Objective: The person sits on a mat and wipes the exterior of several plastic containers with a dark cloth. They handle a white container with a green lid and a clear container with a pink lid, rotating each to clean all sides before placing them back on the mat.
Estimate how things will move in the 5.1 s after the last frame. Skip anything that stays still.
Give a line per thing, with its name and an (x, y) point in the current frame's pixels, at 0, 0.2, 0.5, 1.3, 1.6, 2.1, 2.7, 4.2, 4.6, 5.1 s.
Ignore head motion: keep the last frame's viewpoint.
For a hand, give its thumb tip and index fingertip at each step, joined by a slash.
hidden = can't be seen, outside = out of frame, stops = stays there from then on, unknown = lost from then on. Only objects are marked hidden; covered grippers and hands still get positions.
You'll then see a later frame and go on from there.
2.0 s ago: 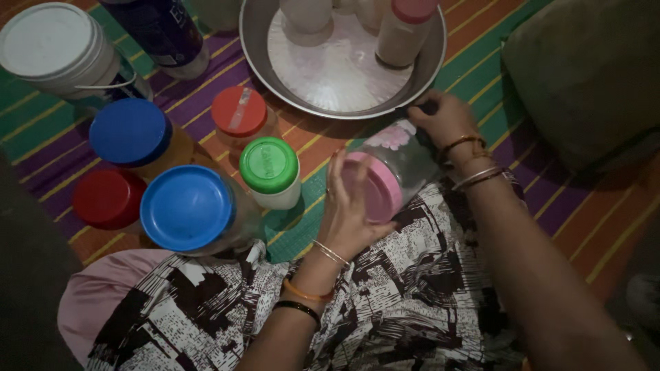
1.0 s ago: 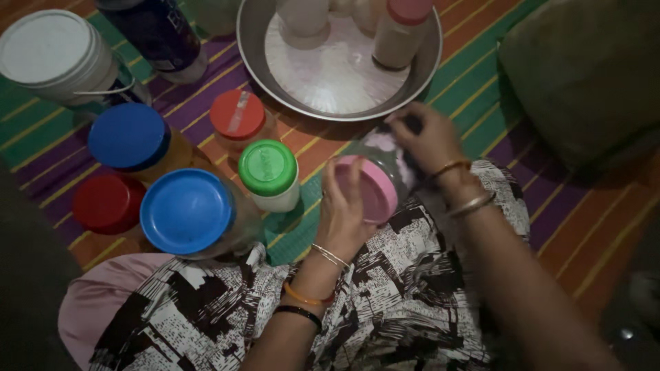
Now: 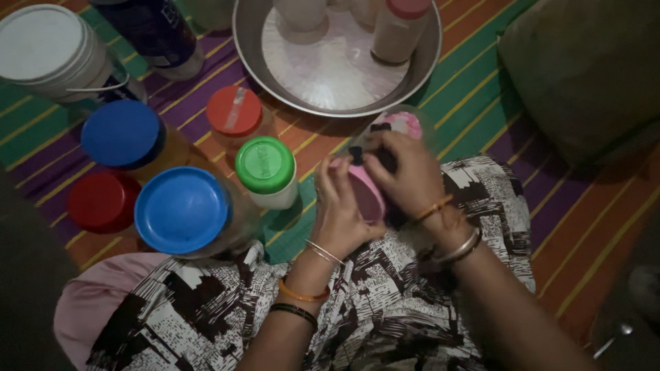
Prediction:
clear floral jar with pink lid: (379, 167) (381, 172) (382, 165) (371, 168) (380, 167) (367, 168) (377, 170) (361, 153) (370, 146) (372, 141)
dark cloth: (382, 157) (409, 118) (424, 106) (378, 145) (419, 111) (396, 145) (409, 112) (405, 167) (400, 88) (343, 123)
left hand: (381, 226)/(345, 155) (376, 228)/(366, 159) (393, 223)/(332, 146) (374, 212)/(341, 150) (382, 220)/(350, 150) (378, 209)/(317, 148) (373, 228)/(363, 162) (383, 191)/(339, 117) (393, 186)/(335, 116) (381, 166)/(326, 109)
right hand: (367, 160)/(371, 147) (390, 119)/(400, 112) (406, 107)/(415, 102) (364, 145)/(369, 136) (403, 113)/(409, 106) (385, 141)/(389, 135) (391, 111)/(399, 100) (394, 120)/(388, 118) (389, 80)/(401, 62) (346, 158)/(337, 108)

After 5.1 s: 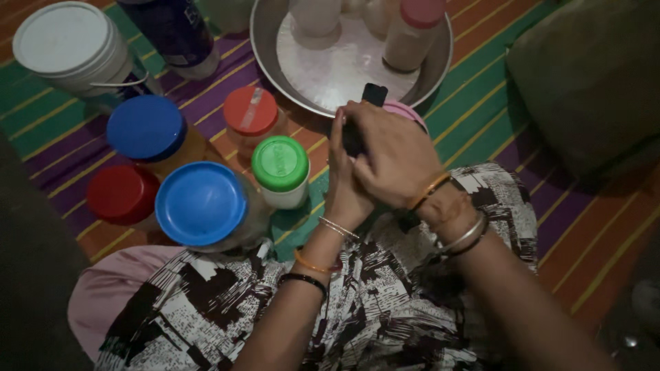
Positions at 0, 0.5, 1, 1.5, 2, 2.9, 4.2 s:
dark cloth: (361, 124) (367, 121) (382, 123) (383, 150) (381, 116) (364, 135) (385, 111)
left hand: (394, 168)/(345, 109) (399, 177)/(328, 112) (393, 188)/(345, 120) (396, 177)/(346, 120) (401, 188)/(348, 118) (402, 186)/(356, 122) (402, 195)/(364, 118)
right hand: (362, 157)/(356, 108) (366, 145)/(369, 117) (379, 141)/(384, 113) (383, 174)/(379, 150) (381, 132)/(382, 103) (361, 161)/(350, 145) (376, 105)/(393, 91)

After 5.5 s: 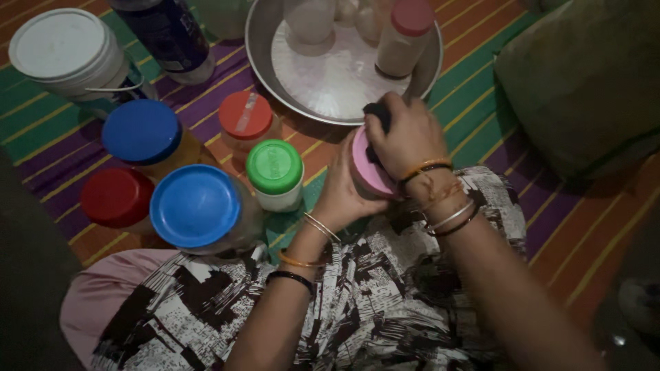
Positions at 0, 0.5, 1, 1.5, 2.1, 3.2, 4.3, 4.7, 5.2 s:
dark cloth: (378, 122) (384, 127) (372, 130) (372, 134) (383, 130) (413, 156) (386, 173) (401, 193) (404, 133)
left hand: (392, 202)/(359, 126) (392, 205)/(354, 131) (391, 213)/(342, 128) (390, 205)/(352, 134) (364, 156)/(352, 116) (368, 164)/(352, 123) (359, 143)/(365, 123) (358, 141)/(362, 118) (367, 146)/(361, 117)
right hand: (368, 120)/(383, 105) (378, 118)/(403, 104) (362, 141)/(368, 101) (363, 140)/(375, 111) (384, 137)/(396, 101) (405, 154)/(432, 123) (388, 183)/(376, 150) (421, 208)/(391, 198) (403, 141)/(395, 107)

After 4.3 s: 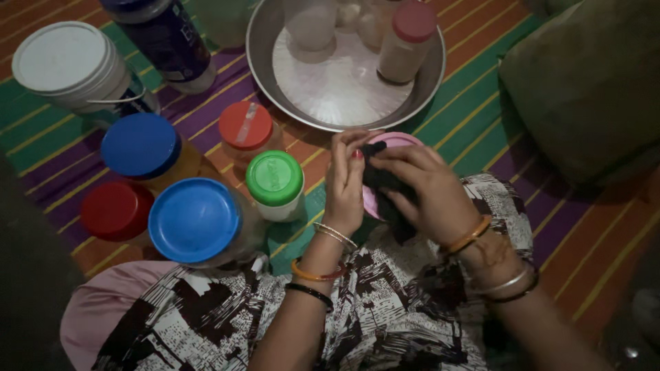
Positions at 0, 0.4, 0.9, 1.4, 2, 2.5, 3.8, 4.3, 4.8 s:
clear floral jar with pink lid: (384, 175) (386, 174) (387, 182) (386, 182) (380, 178) (387, 191) (379, 170) (376, 163) (372, 148)
dark cloth: (386, 183) (401, 203) (403, 142) (415, 187) (393, 144) (400, 161) (396, 153) (402, 153) (400, 172)
left hand: (358, 152)/(364, 131) (356, 150)/(361, 127) (366, 155)/(360, 126) (364, 167)/(363, 136) (365, 179)/(337, 155) (371, 154)/(362, 111) (350, 136)/(359, 120) (346, 137)/(358, 114) (334, 136)/(341, 104)
right hand: (388, 194)/(375, 160) (422, 218)/(391, 209) (403, 151)/(394, 116) (419, 168)/(438, 160) (394, 148)/(382, 110) (398, 167)/(386, 126) (390, 152)/(389, 115) (399, 147)/(409, 117) (396, 169)/(414, 142)

